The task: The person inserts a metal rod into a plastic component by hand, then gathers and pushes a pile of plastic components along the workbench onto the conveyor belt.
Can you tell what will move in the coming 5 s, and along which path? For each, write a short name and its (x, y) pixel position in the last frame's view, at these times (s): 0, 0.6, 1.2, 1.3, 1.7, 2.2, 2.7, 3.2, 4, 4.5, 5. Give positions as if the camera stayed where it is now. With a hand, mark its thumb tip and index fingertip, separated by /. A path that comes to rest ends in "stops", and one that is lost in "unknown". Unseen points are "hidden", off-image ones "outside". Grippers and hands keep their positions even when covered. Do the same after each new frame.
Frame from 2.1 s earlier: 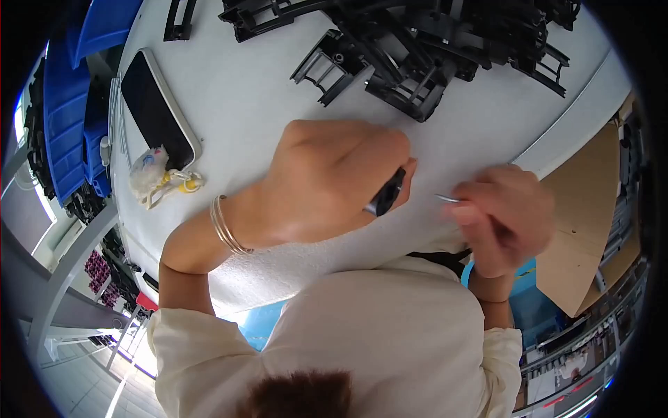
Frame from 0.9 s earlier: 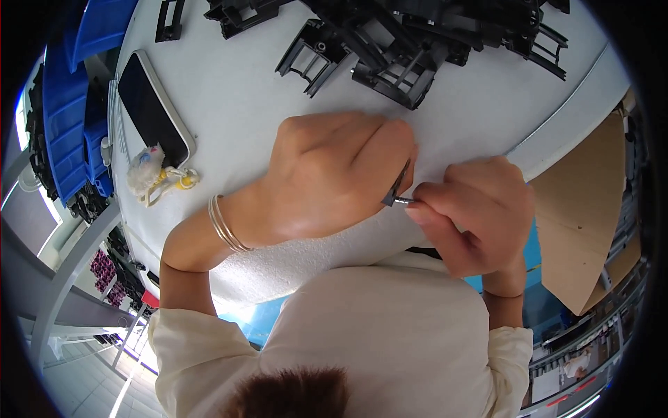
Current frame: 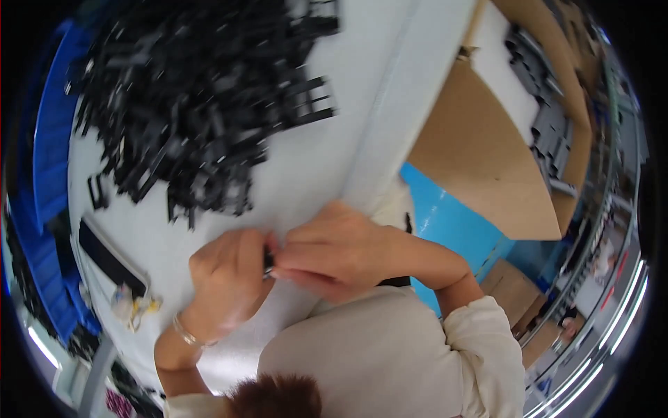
black plastic component: (267, 260) (237, 277) (244, 261) (244, 260) (242, 260) (238, 245) (252, 259) (279, 254) (281, 254) (270, 238) (219, 252)
short metal rod: (273, 271) (301, 224) (287, 238) (288, 235) (287, 238) (279, 242) (301, 246) (291, 243) (285, 238) (299, 208) (321, 190)
left hand: (273, 259)/(266, 246) (271, 269)/(247, 269) (265, 266)/(256, 242) (267, 264)/(260, 240) (259, 260)/(254, 238) (255, 242)/(243, 225) (276, 260)/(247, 245) (275, 251)/(260, 245) (272, 234)/(257, 242) (285, 234)/(267, 231) (233, 248)/(228, 248)
right hand: (285, 266)/(287, 265) (280, 240)/(292, 243) (271, 243)/(272, 240) (272, 240)/(272, 238) (274, 242)/(277, 239) (269, 246)/(277, 241) (291, 251)/(291, 248) (292, 243)/(293, 241) (288, 238)/(295, 240) (304, 210)/(299, 213) (288, 192)/(286, 190)

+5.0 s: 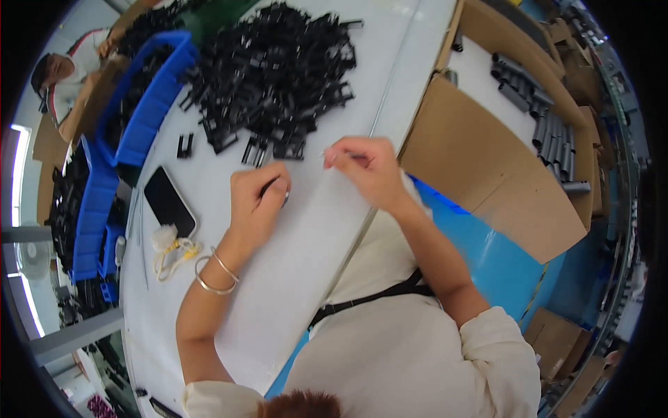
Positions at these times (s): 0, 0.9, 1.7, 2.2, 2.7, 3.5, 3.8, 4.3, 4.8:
short metal rod: (350, 156) (337, 165) (367, 157) (358, 170) hidden hidden hidden hidden hidden
long L-shaped metal rod: (384, 94) (384, 94) (384, 94) (384, 94) (384, 94) (360, 108) (369, 97) (413, 68) (396, 65)
left hand: (285, 182)/(280, 193) (230, 41)/(214, 27) unknown
right hand: (328, 152)/(326, 159) (321, 164)/(325, 169) (360, 165)/(347, 149) (354, 172)/(340, 161) (348, 200)/(319, 188) (396, 182)/(405, 165) (417, 238)/(413, 238) (411, 234)/(408, 234) (305, 193)/(304, 194)

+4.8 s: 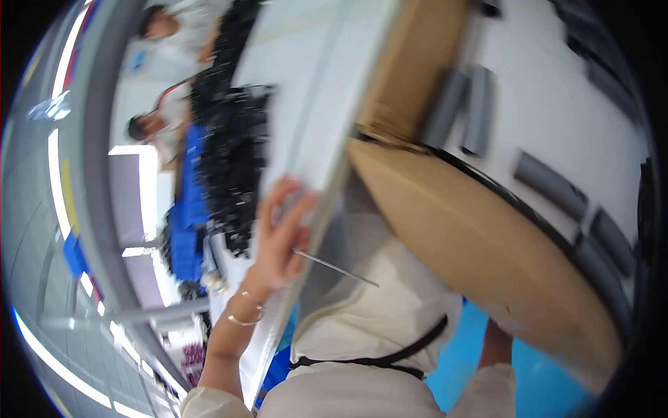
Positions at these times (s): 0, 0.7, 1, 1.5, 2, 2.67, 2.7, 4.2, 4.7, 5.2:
pile of black plastic components: (232, 162) (232, 162) (232, 162) (232, 162) (232, 162) (236, 173) (236, 174) (259, 167) (224, 179) (240, 180)
long L-shaped metal rod: (297, 146) (306, 121) (307, 124) (320, 132) (344, 139) (364, 142) stops
left hand: (296, 230)/(307, 193) (303, 259)/(320, 217) (314, 249)/(325, 211) (294, 254)/(291, 242) (298, 265)/(299, 257) (238, 180)/(215, 161) (238, 179)/(216, 161) (120, 321)/(115, 293) (211, 197)/(204, 192) (222, 176)/(216, 168)
right hand: (382, 219)/(383, 219) (375, 280)/(376, 279) (411, 296)/(412, 295) (496, 305)/(498, 302) (295, 194)/(272, 157) (253, 131)/(255, 99) (251, 130)/(254, 98) (276, 98)/(288, 78) (219, 90)/(215, 84) (225, 161)/(229, 146)

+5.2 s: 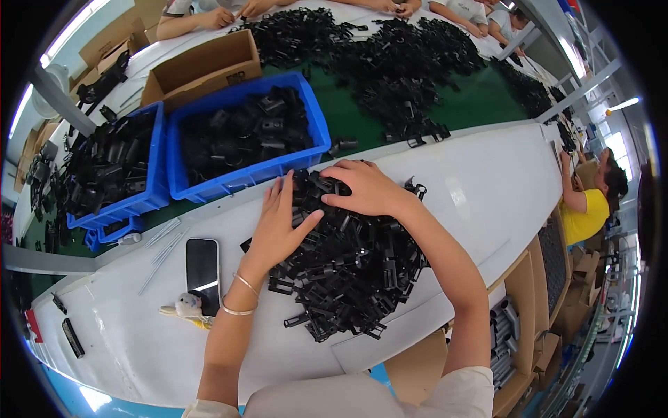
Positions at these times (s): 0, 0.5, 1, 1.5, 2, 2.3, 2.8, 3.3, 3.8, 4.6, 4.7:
pile of black plastic components: (342, 251) (371, 258) (387, 254) (400, 266) (400, 266) (412, 257) (434, 238) (445, 222) (445, 202) (442, 210) (443, 207)
left hand: (317, 214)/(295, 175) (393, 207)/(400, 177) (442, 211)/(453, 192) (439, 211)/(452, 192) (318, 341)/(321, 290) (331, 320)/(330, 268) (356, 270)/(367, 226) (410, 244)/(423, 206) (473, 220)/(484, 185) (395, 178)/(388, 155) (397, 185)/(391, 159)
right hand: (328, 199)/(329, 177) (401, 203)/(402, 187) (449, 209)/(453, 195) (431, 300)/(451, 279) (398, 312)/(424, 291) (336, 322)/(369, 287) (371, 283)/(401, 258) (423, 254)/(451, 232) (476, 223)/(490, 206) (421, 190)/(425, 170) (408, 173)/(413, 152)

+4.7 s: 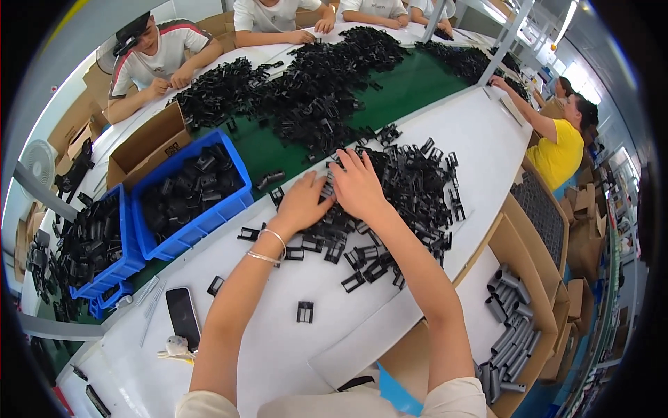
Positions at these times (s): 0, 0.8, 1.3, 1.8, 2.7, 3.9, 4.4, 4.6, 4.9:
pile of black plastic components: (381, 204) (384, 216) (379, 215) (380, 221) (378, 223) (401, 212) (404, 201) (406, 199) (407, 187)
left hand: (334, 198)/(324, 176) (294, 184)/(285, 166) (295, 193)/(294, 186) (327, 192)/(328, 186) (272, 250)/(263, 222) (372, 298)/(376, 246) (392, 261)/(400, 218) (397, 256)/(406, 215) (405, 243)/(414, 206)
right hand: (339, 183)/(337, 163) (368, 155)/(372, 149) (399, 147)/(399, 142) (409, 153)/(407, 143) (292, 272)/(281, 255) (415, 250)/(450, 225) (415, 210)/(431, 192) (418, 199)/(432, 185) (428, 187)/(440, 177)

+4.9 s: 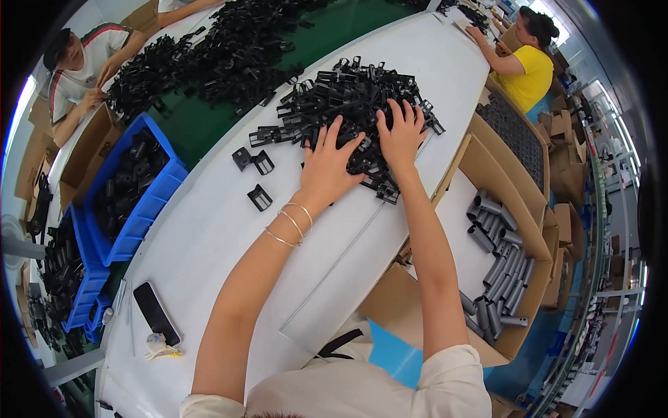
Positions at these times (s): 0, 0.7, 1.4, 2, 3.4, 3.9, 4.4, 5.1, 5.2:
pile of black plastic components: (350, 117) (360, 116) (363, 98) (354, 99) (341, 101) stops
black plastic component: hidden hidden hidden hidden (323, 65) (338, 64) hidden hidden hidden
black plastic component: hidden hidden hidden hidden hidden (305, 79) (305, 79) (283, 83) (284, 79)
left hand: (361, 179)/(362, 137) (351, 214)/(363, 153) (362, 148)/(365, 110) (295, 151)/(264, 116) (315, 130)/(299, 103) (320, 129)/(311, 111) (329, 135)/(314, 105) stops
right hand: (377, 115)/(390, 102) (372, 199)/(399, 153) (377, 150)/(391, 106) (385, 158)/(400, 114) (332, 70)/(330, 64) (331, 71)/(325, 67) (324, 71)/(323, 63) (287, 85)/(285, 77) (287, 85)/(285, 78)

